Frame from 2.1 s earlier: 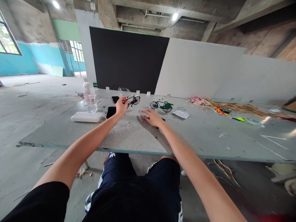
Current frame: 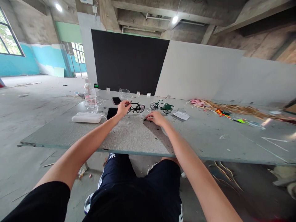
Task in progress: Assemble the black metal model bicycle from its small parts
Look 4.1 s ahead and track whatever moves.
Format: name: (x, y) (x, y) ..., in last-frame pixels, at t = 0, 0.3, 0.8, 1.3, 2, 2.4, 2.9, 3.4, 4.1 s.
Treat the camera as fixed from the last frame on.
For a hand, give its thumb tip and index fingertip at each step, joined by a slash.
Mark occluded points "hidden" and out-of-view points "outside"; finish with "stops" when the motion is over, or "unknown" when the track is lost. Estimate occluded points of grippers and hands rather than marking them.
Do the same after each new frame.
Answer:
black model bicycle: (136, 108) (138, 109) (143, 112) (144, 116) (144, 116) (142, 116) (142, 115) (142, 115) (134, 109)
left hand: (130, 105)/(131, 103) (132, 105)/(132, 104) (138, 107)/(138, 106) (142, 110)/(141, 110) (142, 111)/(140, 111) (141, 110)/(140, 110) (142, 110)/(141, 110) (142, 110)/(141, 109) (133, 109)/(133, 109)
right hand: (147, 118)/(145, 118) (145, 118)/(145, 119) (151, 107)/(150, 107) (149, 107)/(148, 108) (148, 108)/(147, 109) (146, 113)/(147, 108) (147, 111)/(147, 109) (146, 110)/(147, 107) (143, 119)/(142, 118)

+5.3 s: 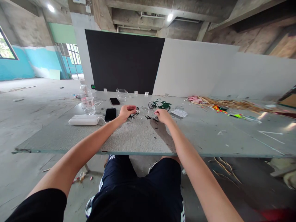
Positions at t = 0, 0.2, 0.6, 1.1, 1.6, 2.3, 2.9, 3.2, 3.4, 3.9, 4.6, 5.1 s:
left hand: (136, 110)/(136, 108) (136, 111)/(136, 107) (135, 110)/(135, 106) (135, 108)/(134, 106) (136, 108)/(134, 106) (138, 110)/(136, 109) (140, 112)/(139, 109) (140, 113)/(139, 110) (141, 114)/(139, 110) (142, 113)/(139, 110) (140, 110)/(136, 108) (141, 110)/(138, 109)
right hand: (157, 113)/(155, 115) (155, 115)/(155, 116) (153, 116)/(154, 119) (152, 117)/(152, 119) (157, 122)/(158, 121) (156, 121)/(157, 121) (157, 122)/(158, 122) (158, 117)/(156, 118) (151, 113)/(149, 114) (142, 113)/(145, 113) (144, 110)/(144, 111) (143, 110)/(145, 111)

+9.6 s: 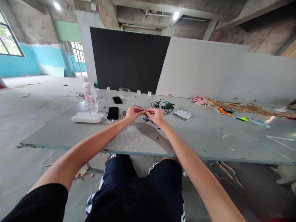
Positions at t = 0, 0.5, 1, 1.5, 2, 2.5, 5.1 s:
small silver handlebar piece: (145, 110) (145, 111) (146, 110) (147, 110) (146, 112) (148, 112) (144, 121)
left hand: (146, 112)/(144, 111) (146, 113)/(145, 112) (146, 114)/(146, 110) (144, 113)/(144, 112) (145, 114)/(145, 114) (135, 110)/(131, 110) unknown
right hand: (145, 112)/(144, 113) (144, 113)/(144, 114) (146, 109)/(145, 110) (148, 109)/(148, 110) (147, 109)/(148, 110) (150, 111)/(147, 113) (146, 120)/(145, 120)

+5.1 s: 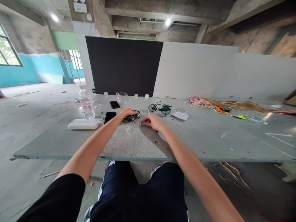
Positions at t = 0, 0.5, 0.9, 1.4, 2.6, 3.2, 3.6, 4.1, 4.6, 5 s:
black model bicycle: hidden (132, 112) (136, 115) (136, 113) (136, 114) (136, 114) (137, 114) (137, 108) (137, 109) (136, 110)
small silver handlebar piece: (141, 124) (144, 113) (144, 113) (145, 113) (143, 112) (144, 111) (144, 111) (145, 108) (147, 107) (146, 110)
right hand: (143, 123)/(142, 123) (144, 114)/(143, 114) (144, 112)/(143, 112) (146, 111)/(144, 111) (143, 113)/(143, 109) (143, 112)/(144, 108) (144, 112)/(144, 109) (146, 110)/(147, 106) (147, 108)/(146, 106) (148, 109)/(148, 108)

